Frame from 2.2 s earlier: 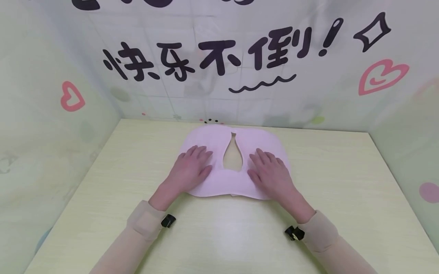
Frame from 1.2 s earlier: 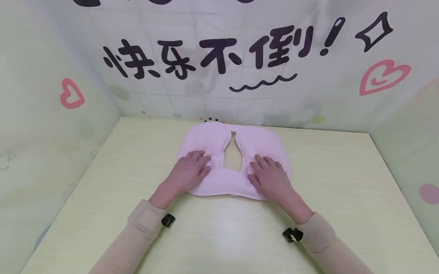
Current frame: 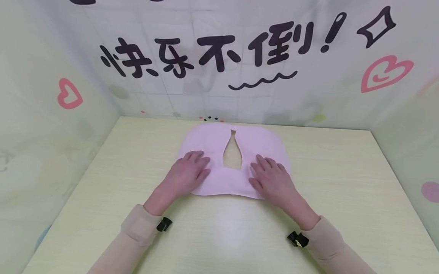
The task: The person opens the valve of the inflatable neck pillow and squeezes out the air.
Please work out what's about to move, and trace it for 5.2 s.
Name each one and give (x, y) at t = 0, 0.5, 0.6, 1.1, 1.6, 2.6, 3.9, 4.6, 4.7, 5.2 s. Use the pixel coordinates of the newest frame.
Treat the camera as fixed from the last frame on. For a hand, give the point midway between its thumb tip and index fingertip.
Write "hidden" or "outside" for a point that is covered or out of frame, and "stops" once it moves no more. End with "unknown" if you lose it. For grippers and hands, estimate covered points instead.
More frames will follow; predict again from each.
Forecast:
left hand: (203, 165) (203, 168) (203, 168) (204, 170) (205, 176) (202, 175) (222, 135) (222, 136) (222, 137) (223, 133)
right hand: (246, 172) (246, 174) (246, 174) (247, 173) (240, 180) (241, 179) (234, 141) (237, 144) (237, 144) (237, 140)

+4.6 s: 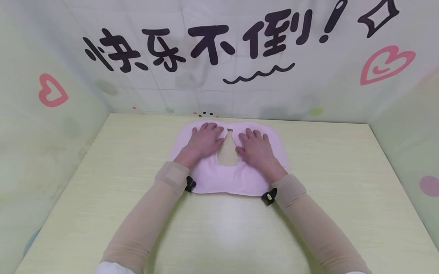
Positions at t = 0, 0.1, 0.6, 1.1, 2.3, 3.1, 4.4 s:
left hand: (217, 133) (217, 133) (218, 129) (219, 130) (206, 128) (206, 131) unknown
right hand: (232, 141) (233, 141) (233, 137) (231, 137) (240, 136) (242, 139) (240, 151)

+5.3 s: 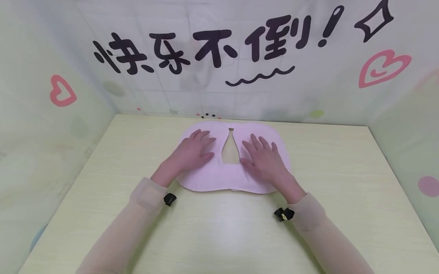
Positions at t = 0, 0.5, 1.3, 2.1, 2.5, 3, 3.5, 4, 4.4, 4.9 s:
left hand: (208, 146) (206, 153) (205, 156) (205, 171) (206, 171) (206, 172) (211, 179) (210, 181) (209, 176) (209, 132)
right hand: (237, 151) (238, 158) (238, 160) (241, 169) unknown

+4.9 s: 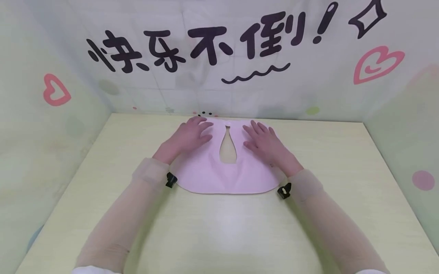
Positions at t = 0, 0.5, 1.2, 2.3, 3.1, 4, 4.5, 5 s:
left hand: (205, 130) (207, 132) (207, 130) (210, 132) (208, 134) (204, 139) (202, 153) (200, 157)
right hand: (238, 135) (236, 137) (235, 134) (234, 135) (236, 141) (239, 145) (240, 155) (240, 158)

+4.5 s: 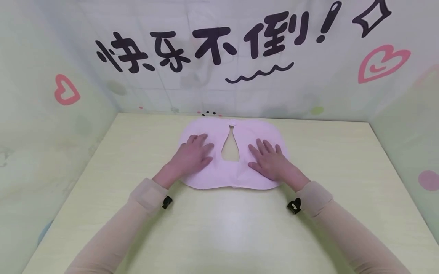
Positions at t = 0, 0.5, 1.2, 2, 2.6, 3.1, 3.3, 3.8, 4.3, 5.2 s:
left hand: (206, 152) (204, 155) (209, 167) (218, 177) (221, 186) (222, 189) (222, 187) (220, 129) (217, 128) (214, 130)

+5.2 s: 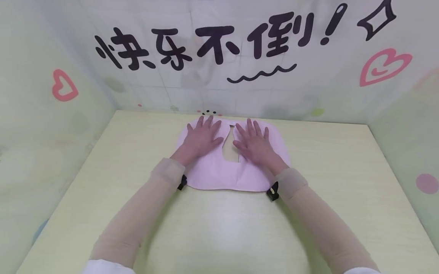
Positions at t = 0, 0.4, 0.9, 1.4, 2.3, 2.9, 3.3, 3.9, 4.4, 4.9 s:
left hand: (215, 129) (213, 135) (212, 135) (217, 156) (216, 162) (221, 188) (223, 193) (202, 143) (183, 124) (176, 132)
right hand: (230, 133) (237, 137) (239, 137) (235, 152) (236, 155) (231, 185) (231, 188) (263, 137) (278, 128) (275, 137)

